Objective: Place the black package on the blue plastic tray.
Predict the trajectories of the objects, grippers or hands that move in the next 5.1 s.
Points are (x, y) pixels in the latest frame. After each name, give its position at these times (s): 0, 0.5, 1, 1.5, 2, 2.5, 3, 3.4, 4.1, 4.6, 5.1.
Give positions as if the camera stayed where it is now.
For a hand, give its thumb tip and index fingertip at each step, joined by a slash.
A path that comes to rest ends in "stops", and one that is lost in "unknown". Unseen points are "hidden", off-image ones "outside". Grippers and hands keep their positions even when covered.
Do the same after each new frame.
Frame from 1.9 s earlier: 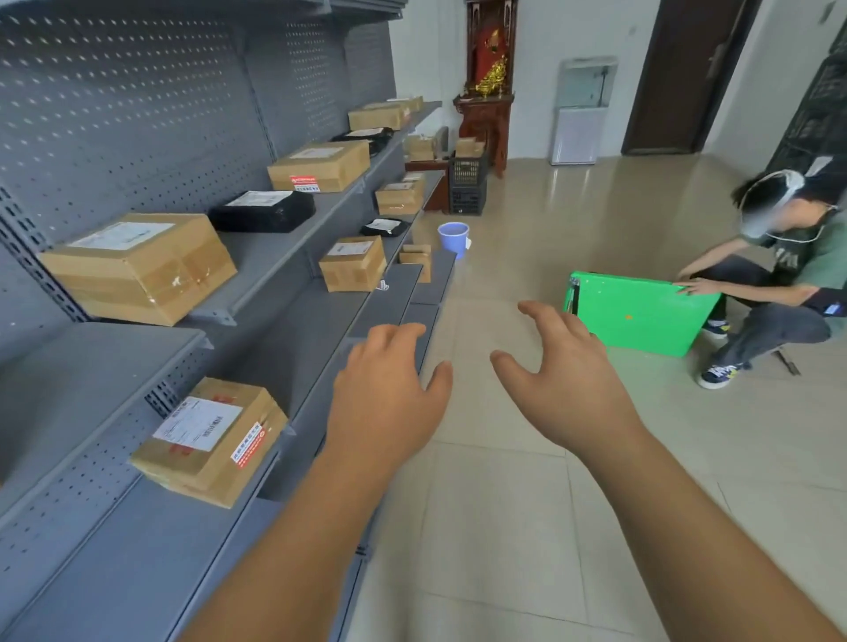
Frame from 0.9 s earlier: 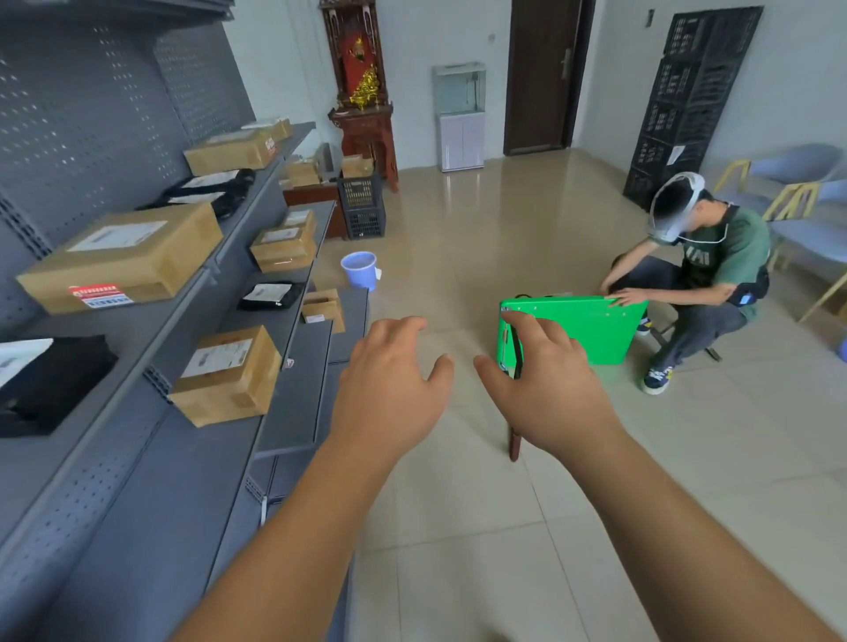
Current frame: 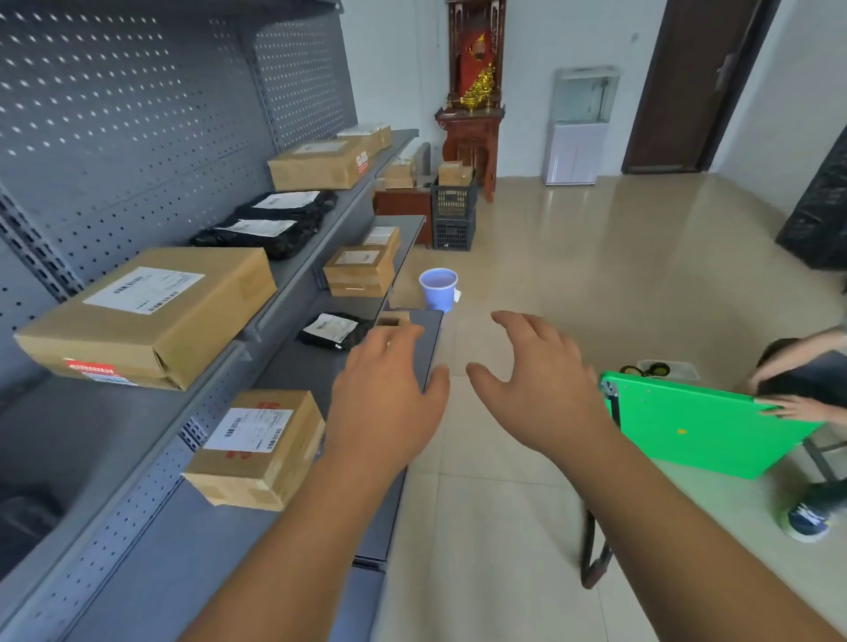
thick black package with white label: (23, 526) (23, 526) (23, 526) (23, 526) outside outside outside outside hidden hidden hidden
left hand: (439, 364)/(421, 327) (293, 320)/(272, 297) (114, 390)/(55, 374) outside outside outside outside outside unknown
right hand: (473, 363)/(494, 310) (308, 301)/(318, 266) (152, 352)/(138, 316) outside outside outside outside outside unknown

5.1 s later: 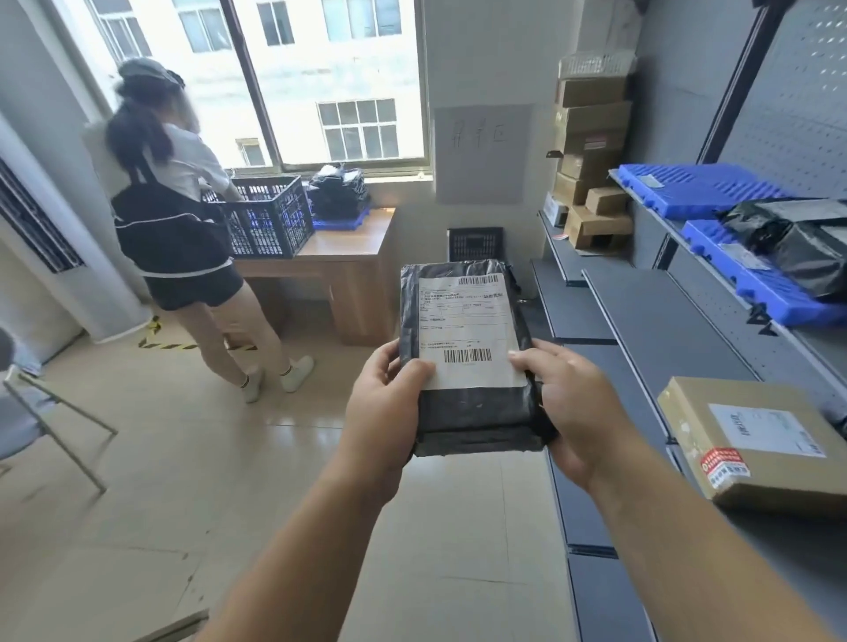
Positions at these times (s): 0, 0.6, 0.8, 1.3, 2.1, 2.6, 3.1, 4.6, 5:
thick black package with white label: (467, 357) (430, 240) (437, 226) (497, 175) (631, 158) (729, 170) (817, 188) (833, 191) (833, 191)
left hand: (425, 367)/(427, 339) (399, 237)/(403, 227) (410, 220)/(413, 211) (478, 166)/(479, 161) (604, 145)/(614, 135) (697, 149)/(712, 146) (780, 154)/(795, 154) (742, 149)/(787, 133) (712, 233)/(784, 224)
right hand: (512, 357)/(492, 344) (450, 235)/(436, 228) (457, 220)/(444, 214) (517, 169)/(507, 161) (631, 141)/(634, 139) (715, 145)/(722, 141) (790, 170)/(799, 182) (769, 178)/(833, 170) (728, 247)/(797, 255)

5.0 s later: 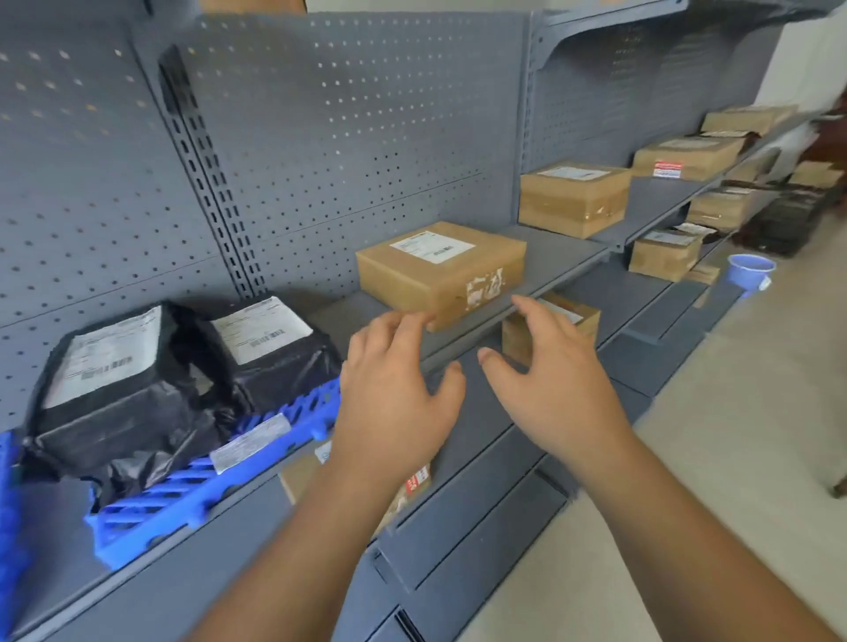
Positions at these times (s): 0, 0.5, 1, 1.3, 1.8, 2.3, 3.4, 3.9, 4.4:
left hand: (454, 365)/(433, 314) (738, 360)/(719, 314) (781, 300)/(775, 269) (811, 281)/(809, 254) outside outside outside outside (789, 178)/(780, 173)
right hand: (483, 346)/(513, 293) (786, 355)/(822, 311) (822, 301)/outside (846, 287)/outside outside outside outside outside (809, 180)/(811, 176)

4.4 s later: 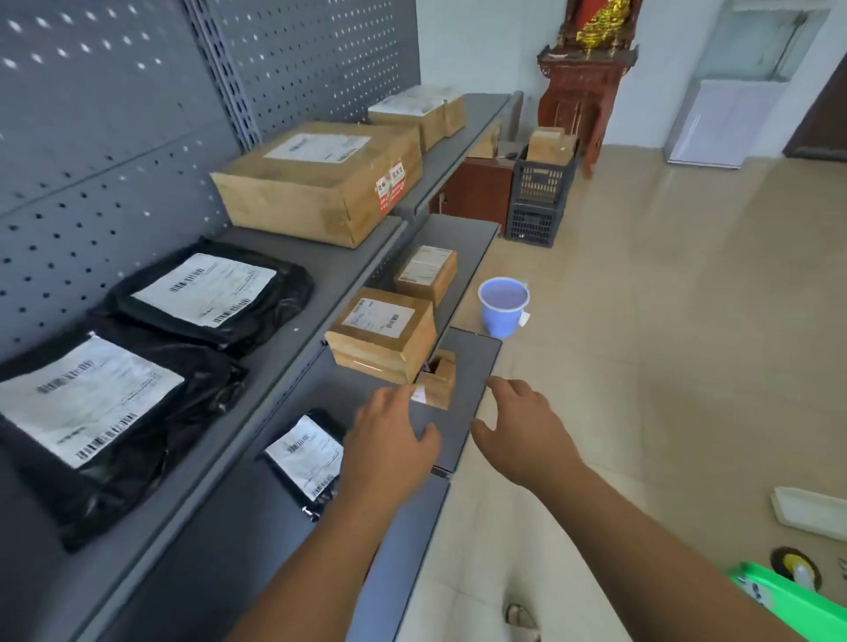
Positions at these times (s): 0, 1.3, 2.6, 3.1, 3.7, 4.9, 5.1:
small flat black package with white label: (308, 459) (316, 456) (290, 561) outside hidden hidden hidden
left hand: (426, 422)/(412, 386) (307, 485)/(308, 480) (304, 593)/(277, 613) outside unknown
right hand: (477, 421)/(486, 382) (337, 446)/(344, 448) (315, 520)/(322, 519) outside unknown

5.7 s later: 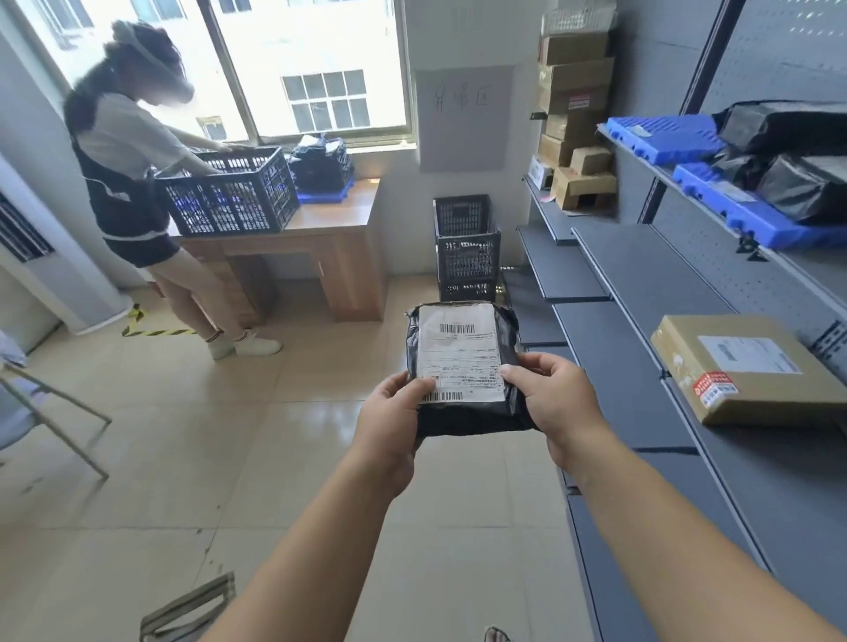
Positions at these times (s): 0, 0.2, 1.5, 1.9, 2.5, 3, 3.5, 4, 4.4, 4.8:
small flat black package with white label: (463, 367) (468, 299) (584, 132) (681, 98) (806, 85) outside outside stops
left hand: (431, 384)/(425, 373) (442, 313)/(440, 306) (557, 136)/(563, 134) (647, 106)/(660, 105) (775, 84)/(790, 84) (834, 110)/outside (838, 131)/outside (838, 126)/outside (802, 133)/outside (753, 188)/(810, 166)
right hand: (501, 368)/(503, 360) (502, 296)/(507, 292) (606, 135)/(606, 134) (702, 98)/(706, 99) (826, 99)/(835, 91) outside outside outside outside (766, 200)/(833, 202)

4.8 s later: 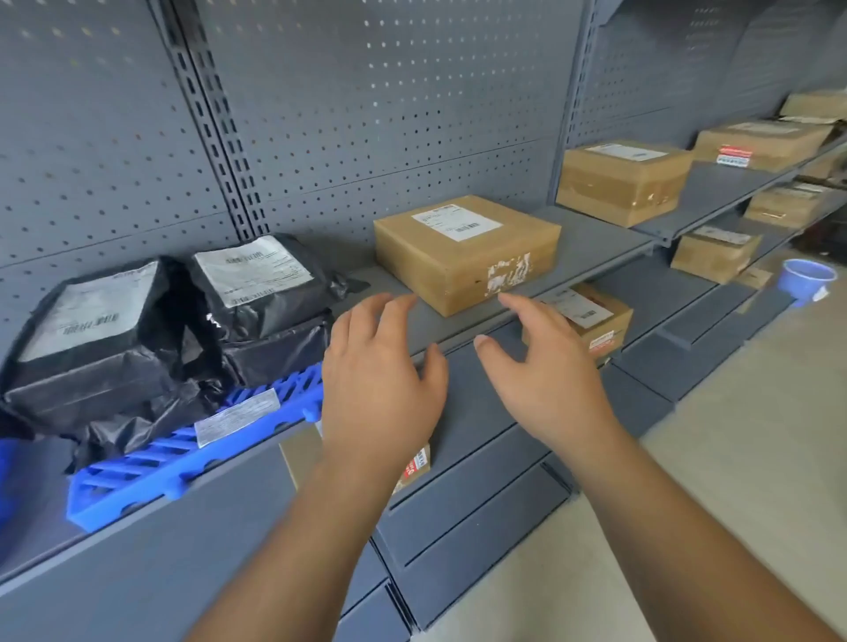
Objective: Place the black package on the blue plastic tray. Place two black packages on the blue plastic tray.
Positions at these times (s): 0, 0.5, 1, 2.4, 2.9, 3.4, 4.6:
left hand: (428, 349)/(407, 300) (704, 347)/(689, 299) outside outside outside outside outside
right hand: (482, 334)/(498, 291) (781, 348)/(806, 308) outside outside outside outside outside

